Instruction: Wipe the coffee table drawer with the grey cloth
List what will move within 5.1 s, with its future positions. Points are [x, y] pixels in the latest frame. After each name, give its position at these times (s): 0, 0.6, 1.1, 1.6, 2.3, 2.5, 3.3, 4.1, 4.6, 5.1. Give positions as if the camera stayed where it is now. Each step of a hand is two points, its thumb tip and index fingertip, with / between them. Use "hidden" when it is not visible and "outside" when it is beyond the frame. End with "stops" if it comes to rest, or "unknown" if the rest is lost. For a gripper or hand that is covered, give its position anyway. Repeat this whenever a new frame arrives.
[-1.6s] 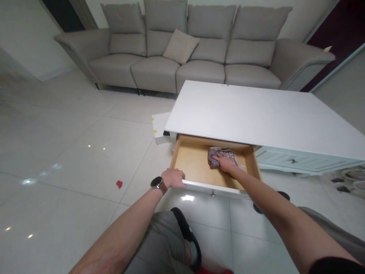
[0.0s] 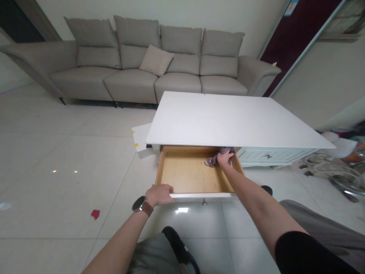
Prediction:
grey patterned cloth: [221, 156] [183, 156] [224, 158] [201, 155] [171, 156] [183, 156] [217, 168] stops
right hand: [220, 152]/[228, 145] [181, 158]/[180, 145] [224, 156]/[229, 147] [196, 152]/[205, 146] [172, 158]/[172, 146] [189, 157]/[188, 150] [217, 180]/[208, 170] stops

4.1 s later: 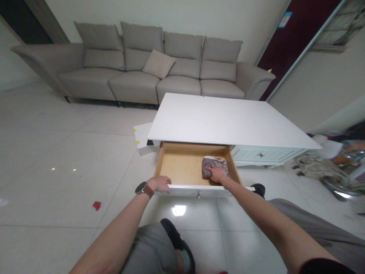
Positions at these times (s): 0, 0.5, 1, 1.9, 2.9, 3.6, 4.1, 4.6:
grey patterned cloth: [214, 166] [213, 167] [214, 167] [214, 167] [212, 156] [172, 157] [211, 153] [195, 159]
right hand: [212, 177]/[205, 167] [212, 178]/[205, 167] [211, 178]/[205, 167] [211, 178]/[205, 167] [209, 153]/[215, 146] [172, 155]/[169, 147] [212, 158]/[205, 156] [188, 157]/[189, 154]

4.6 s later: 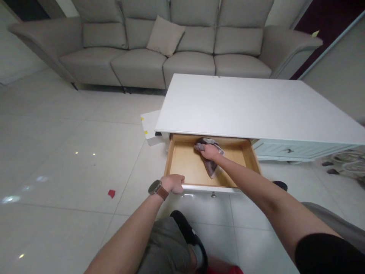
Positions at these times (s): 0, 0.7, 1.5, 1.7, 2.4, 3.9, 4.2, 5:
grey patterned cloth: [209, 154] [176, 153] [178, 153] [177, 154] [180, 152] [170, 163] [176, 151] [169, 170]
left hand: [175, 194]/[182, 188] [179, 195]/[183, 187] [182, 189]/[184, 186] [188, 187]/[190, 187] [189, 190]/[189, 190] [208, 193]/[197, 190] [205, 188]/[197, 189] [153, 163]/[162, 165]
right hand: [201, 151]/[201, 148] [174, 140]/[176, 136] [173, 149]/[170, 140] [173, 147]/[172, 137] [175, 150]/[168, 141] [173, 169]/[160, 170] [177, 153]/[165, 150] [174, 181]/[161, 179]

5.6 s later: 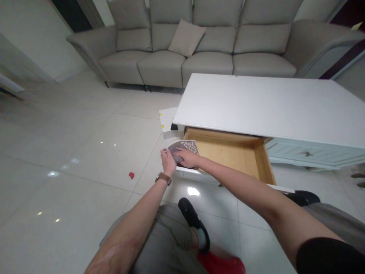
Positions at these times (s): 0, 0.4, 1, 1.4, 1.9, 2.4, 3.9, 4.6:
grey patterned cloth: [184, 151] [186, 144] [187, 155] [195, 148] [191, 161] [210, 149] [204, 160] [231, 171]
left hand: [167, 150]/[169, 150] [174, 149]/[170, 148] [175, 149]/[172, 147] [177, 150]/[171, 147] [177, 151]/[173, 148] [179, 153]/[177, 151] [187, 174]/[180, 169] [184, 174]/[178, 171]
right hand: [184, 159]/[173, 155] [189, 150]/[178, 145] [190, 160]/[185, 155] [200, 144]/[197, 141] [191, 165]/[188, 164] [210, 140]/[207, 140] [208, 163]/[199, 164] [227, 173]/[219, 169]

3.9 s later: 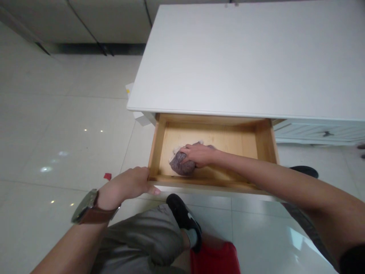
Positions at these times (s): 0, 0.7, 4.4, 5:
grey patterned cloth: [187, 159] [224, 170] hidden [169, 165]
right hand: [193, 163]/[181, 165] [218, 173]/[209, 168] unknown

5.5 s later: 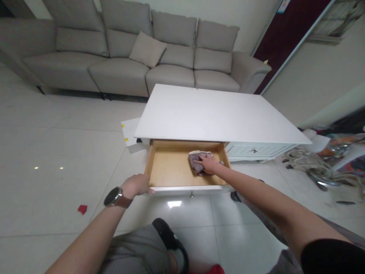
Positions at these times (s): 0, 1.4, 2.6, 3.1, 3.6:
grey patterned cloth: [200, 162] hidden [206, 157] stops
left hand: [152, 192]/[148, 182] [152, 191]/[156, 189] [151, 194]/[155, 191] stops

